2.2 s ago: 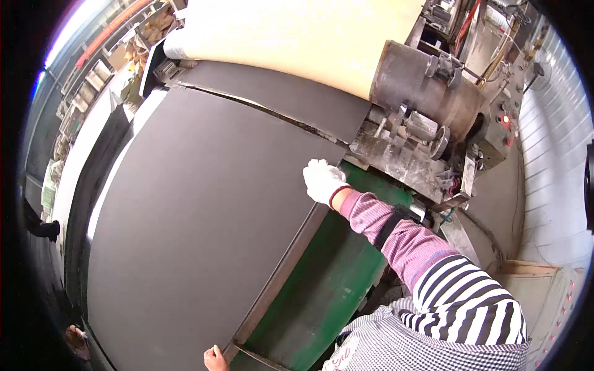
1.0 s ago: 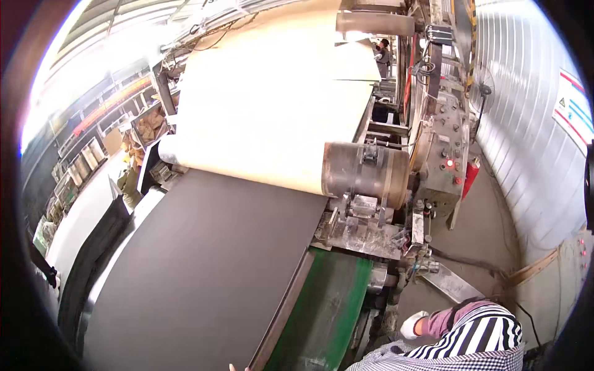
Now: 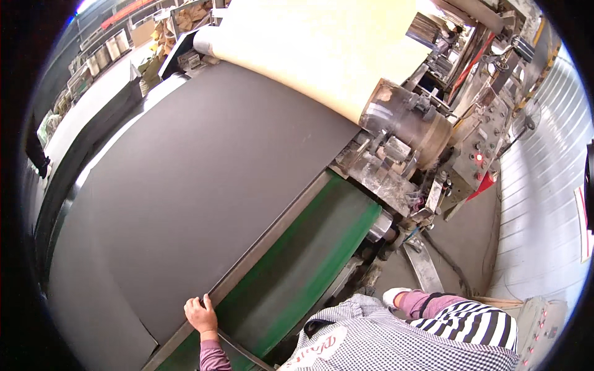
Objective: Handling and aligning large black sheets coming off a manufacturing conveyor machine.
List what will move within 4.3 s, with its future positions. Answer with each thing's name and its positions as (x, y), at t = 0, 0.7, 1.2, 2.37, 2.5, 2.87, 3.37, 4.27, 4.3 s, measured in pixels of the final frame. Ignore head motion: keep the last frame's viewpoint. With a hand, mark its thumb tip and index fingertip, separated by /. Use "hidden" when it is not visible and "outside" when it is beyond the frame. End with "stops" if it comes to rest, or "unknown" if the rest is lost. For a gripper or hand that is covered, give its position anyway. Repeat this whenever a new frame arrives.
large black foam sheet: (227, 172) (214, 170) (214, 170) hidden hidden hidden hidden hidden hidden
large black foam sheet: (88, 301) (110, 281) (138, 241) (212, 168) (209, 169) (151, 211) (150, 204) (184, 189) (185, 186)
left hand: (205, 296)/(198, 299) (199, 304)/(198, 305) (156, 334)/(160, 342) (240, 264)/(227, 265) (240, 260)/(226, 249) (188, 311)/(166, 312) (208, 282)/(191, 277) (238, 270)/(225, 263) (226, 277)/(216, 271)
right hand: (387, 304)/(388, 302) (292, 262)/(286, 259) (261, 227)/(263, 218) (293, 203)/(290, 195) (271, 244)/(265, 233) (297, 269)/(291, 263) (282, 285)/(273, 278) (302, 258)/(294, 252) (300, 254)/(292, 248)

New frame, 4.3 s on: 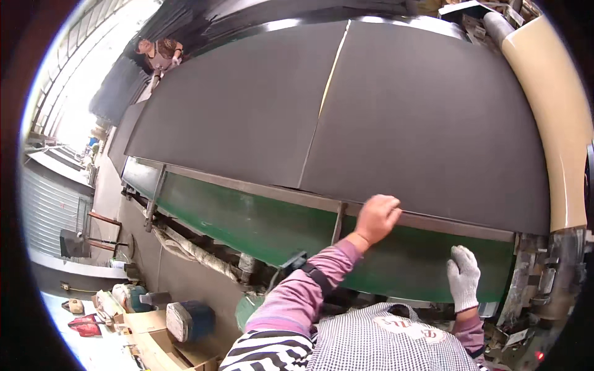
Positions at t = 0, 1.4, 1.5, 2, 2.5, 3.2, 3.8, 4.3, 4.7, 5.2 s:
large black foam sheet: (427, 116) (518, 133) (518, 133) hidden hidden hidden hidden hidden hidden hidden
large black foam sheet: (232, 100) (327, 100) (333, 102) (360, 97) (433, 125) (428, 123) (426, 109) (447, 124) stops
large black foam sheet: hidden (75, 96) (75, 96) (75, 96) (75, 96) (75, 96) (75, 96) (271, 100) (323, 91) (283, 82)
left hand: (394, 210)/(393, 198) (309, 187)/(303, 190) (319, 192)/(312, 192) (405, 213)/(390, 207) (348, 198)/(344, 194) (313, 186)/(302, 192) (408, 216)/(394, 206) (297, 182)/(287, 171) (267, 174)/(259, 172) (312, 186)/(303, 186)
right hand: (453, 263)/(455, 252) (502, 212)/(505, 206) (510, 210)/(513, 208) (477, 270)/(480, 262) (438, 291)/(439, 282) (443, 295)/(443, 288) (448, 273)/(449, 264) (394, 211)/(394, 194) (397, 199)/(400, 185) (474, 211)/(474, 201)

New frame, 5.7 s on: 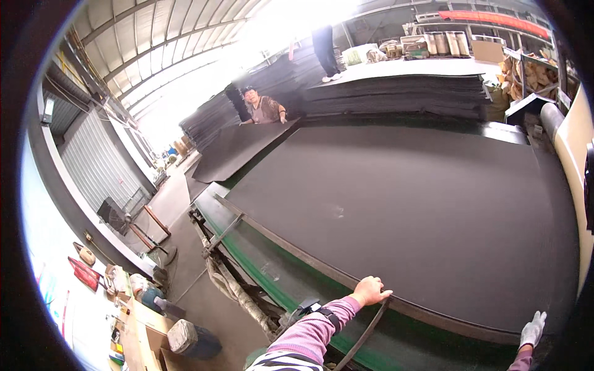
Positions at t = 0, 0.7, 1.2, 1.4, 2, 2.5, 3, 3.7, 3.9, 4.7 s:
large black foam sheet: (408, 209) (492, 247) (504, 236) (513, 237) (494, 255) (486, 237) (558, 251) (558, 251) (558, 251) hidden
large black foam sheet: (237, 148) (237, 148) (237, 148) (237, 148) (237, 148) (237, 148) (379, 205) (419, 207) (482, 223) (498, 236)
left hand: (391, 293)/(380, 289) (436, 310)/(440, 298) (398, 294)/(405, 288) (434, 304)/(432, 295) (372, 281)/(365, 277) (441, 315)/(437, 309) (350, 269)/(348, 270) (357, 277)/(352, 276) (350, 270)/(347, 269) (441, 316)/(441, 308)
right hand: (535, 318)/(539, 313) outside outside outside outside outside (427, 296)/(435, 286) (506, 321)/(510, 310) (523, 321)/(524, 313) outside/(454, 369)

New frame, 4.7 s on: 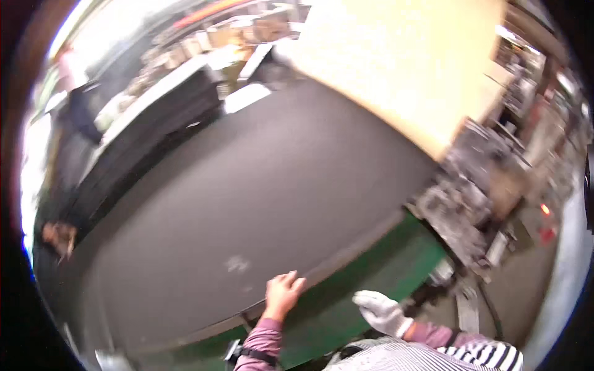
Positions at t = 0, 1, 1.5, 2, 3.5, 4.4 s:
large black foam sheet: (255, 199) (212, 223) (298, 178) (274, 196) (274, 196) hidden
large black foam sheet: hidden (136, 265) (136, 265) (136, 265) (244, 214) (287, 192)
left hand: (297, 281)/(292, 275) (240, 293)/(237, 302) (271, 299)/(258, 290) (308, 291)/(299, 281) (228, 314)/(219, 303) (260, 295)/(257, 296)
right hand: (364, 308)/(359, 299) (353, 297)/(345, 289) (368, 303)/(364, 294) (353, 291)/(350, 283) (375, 209)/(378, 209) (324, 291)/(317, 282)

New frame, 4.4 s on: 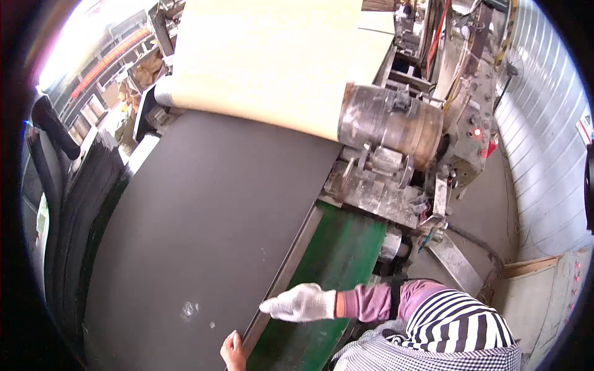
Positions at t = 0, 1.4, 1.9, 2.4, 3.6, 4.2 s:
large black foam sheet: (204, 232) (201, 247) (196, 256) (196, 256) hidden hidden
large black foam sheet with white smudges: hidden outside outside (152, 330) (150, 300) (145, 296)
left hand: (235, 338)/(235, 339) (229, 354)/(230, 364) unknown
right hand: (279, 312)/(268, 307) (384, 313)/(382, 308) (355, 295)/(351, 290) (252, 300)/(248, 290) (327, 215)/(316, 204) (335, 309)/(325, 302)

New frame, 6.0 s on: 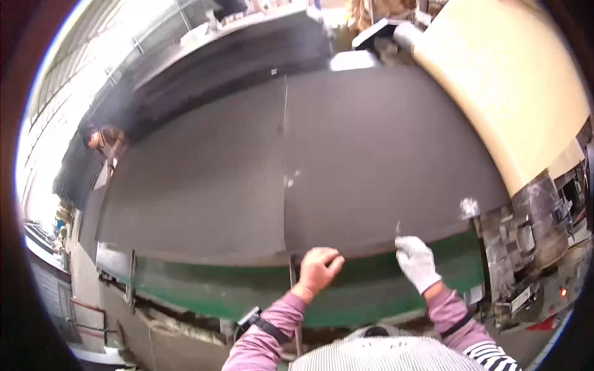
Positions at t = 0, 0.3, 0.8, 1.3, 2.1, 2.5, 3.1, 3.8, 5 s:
large black foam sheet: (195, 176) (241, 174) (282, 163) (367, 164) (423, 155) (408, 153) (421, 154) (395, 150) (426, 137)
large black foam sheet: hidden hidden hidden hidden hidden hidden hidden (198, 177) (242, 175)
left hand: (345, 258)/(339, 251) (232, 253)/(227, 253) (242, 251)/(236, 250) (253, 247)/(246, 250) (350, 245)/(348, 237) (293, 248)/(286, 249) (287, 239)/(274, 225) (294, 245)/(283, 233) (240, 247)/(230, 245)
right hand: (399, 256)/(399, 245) (345, 238)/(349, 225) (392, 228)/(396, 219) (425, 224)/(427, 220) (438, 209)/(437, 200) (430, 275)/(427, 268) (401, 299)/(398, 289) (426, 301)/(425, 293) (427, 222)/(426, 212)

